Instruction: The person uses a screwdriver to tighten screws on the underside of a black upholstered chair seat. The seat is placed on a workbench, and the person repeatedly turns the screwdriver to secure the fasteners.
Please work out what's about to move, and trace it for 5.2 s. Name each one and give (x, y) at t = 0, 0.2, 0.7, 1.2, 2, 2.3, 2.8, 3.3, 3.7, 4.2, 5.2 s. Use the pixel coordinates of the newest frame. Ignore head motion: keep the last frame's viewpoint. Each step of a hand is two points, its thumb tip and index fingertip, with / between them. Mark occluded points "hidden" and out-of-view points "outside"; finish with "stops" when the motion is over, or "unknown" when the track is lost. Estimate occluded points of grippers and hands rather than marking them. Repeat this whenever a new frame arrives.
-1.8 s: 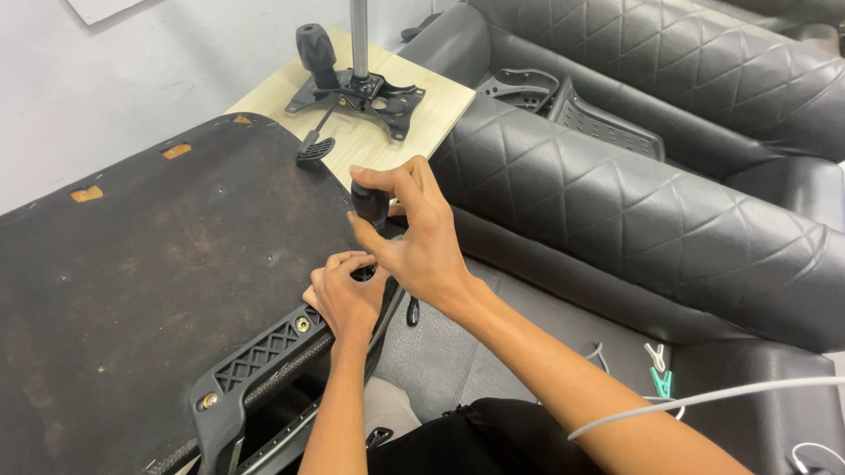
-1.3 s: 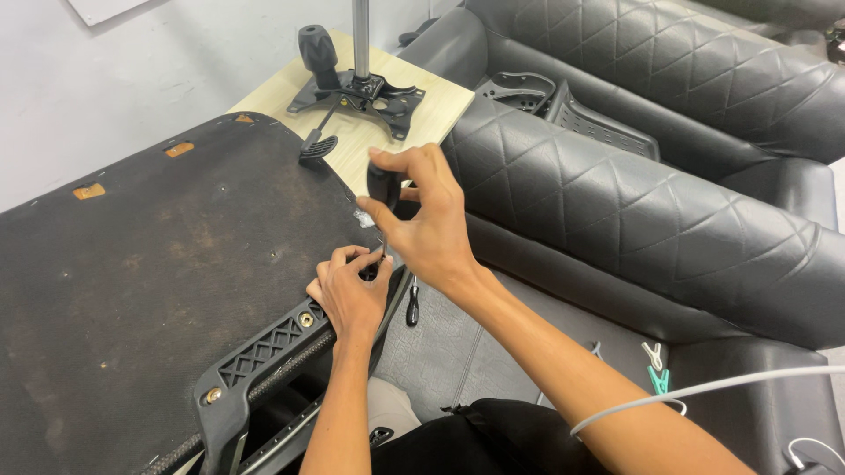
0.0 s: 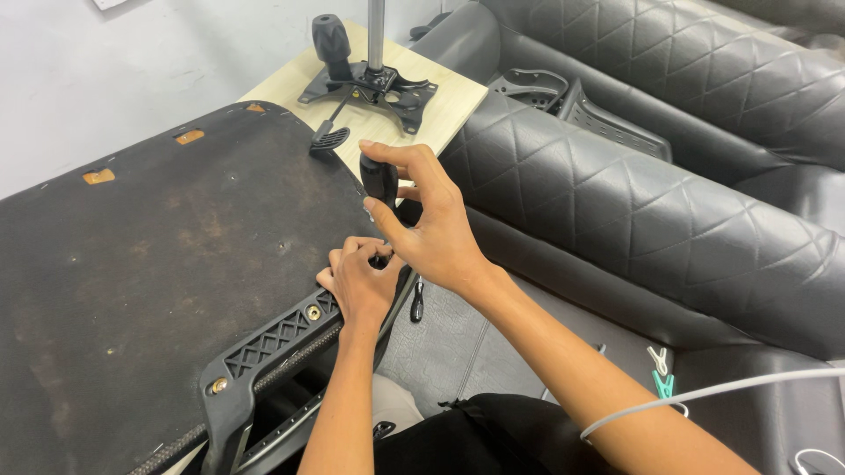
large black-handled screwdriver: (380, 193) (390, 196) (401, 193) (413, 192) (383, 192) (382, 191) (408, 187) (388, 190) (381, 191) (389, 193) (395, 181)
right hand: (368, 209)/(367, 152) (379, 214)/(381, 157) (391, 208)/(396, 158) (401, 194)/(417, 152) (361, 203)/(375, 160) (357, 200)/(372, 157) (382, 186)/(417, 146) (361, 201)/(381, 150) (360, 206)/(370, 147) (365, 191)/(384, 149) (372, 183)/(400, 138)

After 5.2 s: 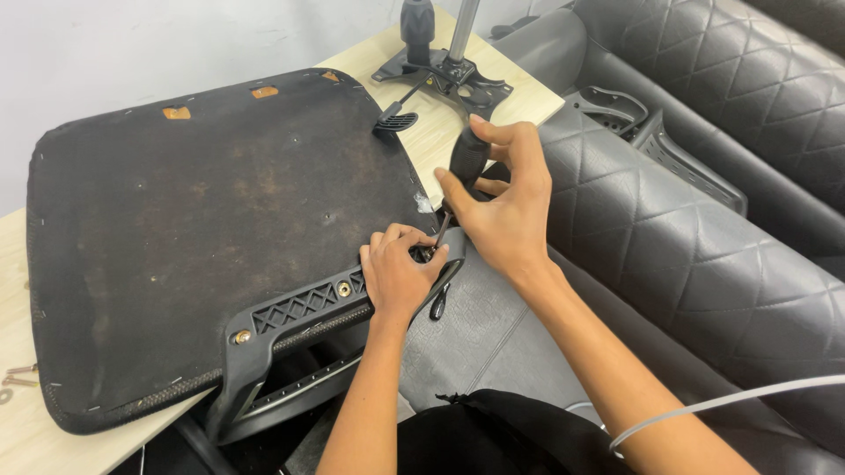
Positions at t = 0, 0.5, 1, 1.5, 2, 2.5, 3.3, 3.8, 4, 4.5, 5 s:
right hand: (439, 172)/(478, 132) (436, 165)/(475, 134) (439, 170)/(474, 138) (444, 176)/(475, 126) (428, 192)/(460, 142) (432, 173)/(462, 130) (441, 171)/(483, 130) (449, 161)/(486, 147) (428, 173)/(460, 136) (438, 161)/(478, 124) (426, 167)/(459, 124)

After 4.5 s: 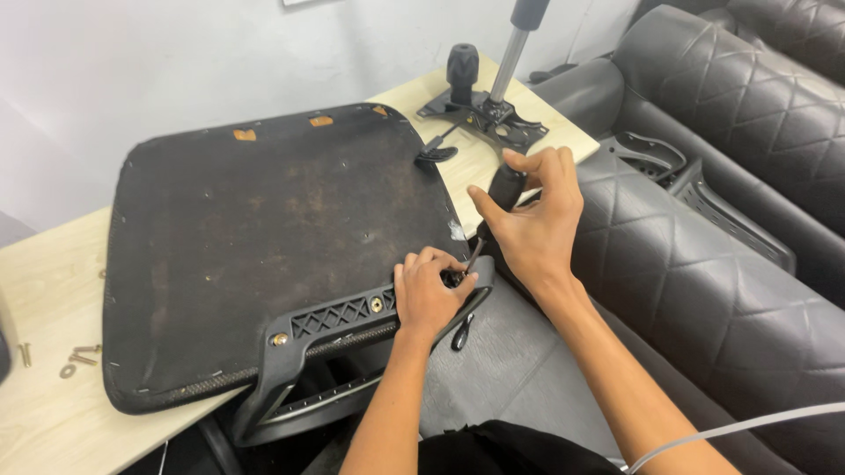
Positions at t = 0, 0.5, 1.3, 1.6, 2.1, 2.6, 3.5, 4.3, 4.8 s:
large black-handled screwdriver: (498, 203) (486, 199) (501, 209) (492, 201) (484, 210) (482, 206) (476, 206) (470, 209) (497, 202)
right hand: (473, 189)/(512, 157) (461, 194)/(494, 157) (473, 202)/(512, 166) (479, 209)/(498, 155) (457, 206)/(488, 169) (460, 212)/(487, 170) (457, 214)/(476, 163) (446, 213)/(472, 170) (473, 189)/(520, 166)

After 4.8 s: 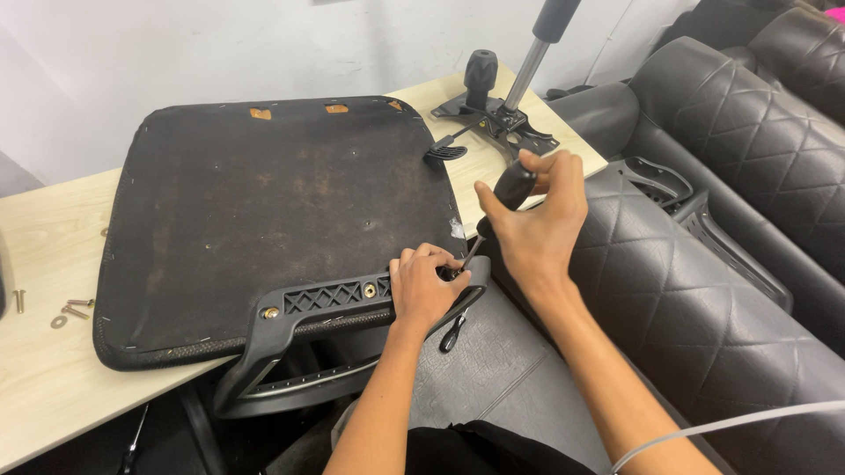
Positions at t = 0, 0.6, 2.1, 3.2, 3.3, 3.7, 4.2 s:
large black-handled screwdriver: (503, 199) (485, 201) (514, 221) (506, 218) (502, 213) (498, 223) (493, 213)
right hand: (480, 184)/(530, 165) (463, 200)/(497, 169) (568, 148)/(548, 175) (529, 140)/(516, 188) (509, 135)/(511, 189) (557, 134)/(533, 171) (505, 126)/(511, 186)

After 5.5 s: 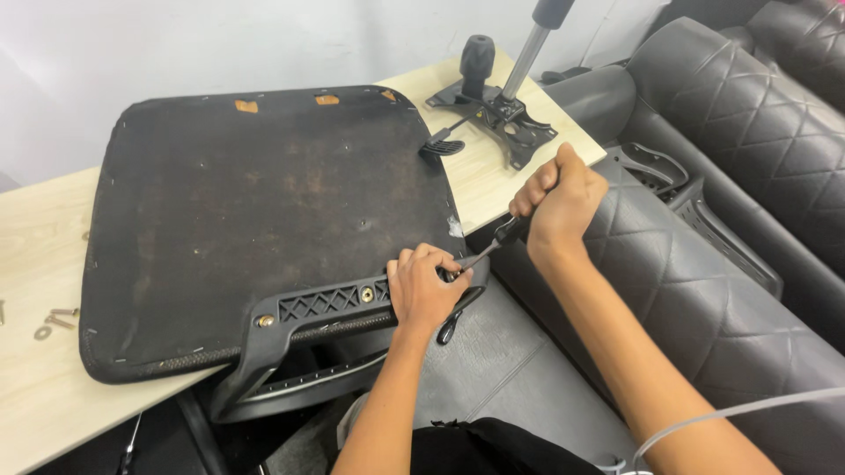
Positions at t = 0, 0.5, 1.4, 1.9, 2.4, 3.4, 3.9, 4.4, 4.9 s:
large black-handled screwdriver: (515, 226) (518, 227) (591, 200) (539, 243) (547, 226) (517, 234) (563, 207) (553, 202) (544, 303)
left hand: (469, 275)/(456, 274) (466, 274)/(459, 275) (464, 306)/(439, 267) (465, 304)/(444, 266) (465, 304)/(444, 267) (464, 304)/(442, 265) (465, 302)/(442, 265) (467, 302)/(443, 268) (468, 276)/(457, 268)
right hand: (567, 146)/(553, 186) (535, 160)/(529, 196) (598, 180)/(575, 197) (539, 210)/(531, 238) (539, 200)/(544, 233) (510, 202)/(517, 236) (548, 186)/(536, 208) (537, 184)/(544, 200) (542, 325)/(535, 295)

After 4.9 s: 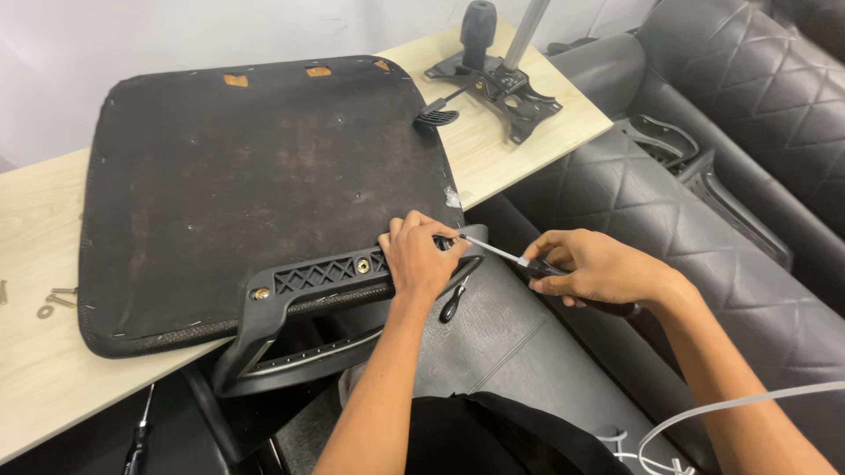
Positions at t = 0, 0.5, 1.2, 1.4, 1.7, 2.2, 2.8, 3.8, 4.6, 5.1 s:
large black-handled screwdriver: (541, 269) (539, 241) (532, 222) (532, 217) (530, 216) (511, 189) (520, 191) (507, 173) (485, 164) (498, 182)
right hand: (538, 291)/(533, 263) (551, 268)/(532, 225) (541, 233)/(541, 210) (537, 226)/(536, 200) (534, 226)/(535, 202) (543, 87)/(525, 152) (576, 92)/(563, 154) (523, 78)/(530, 136) (493, 93)/(466, 86) (553, 97)/(538, 101)

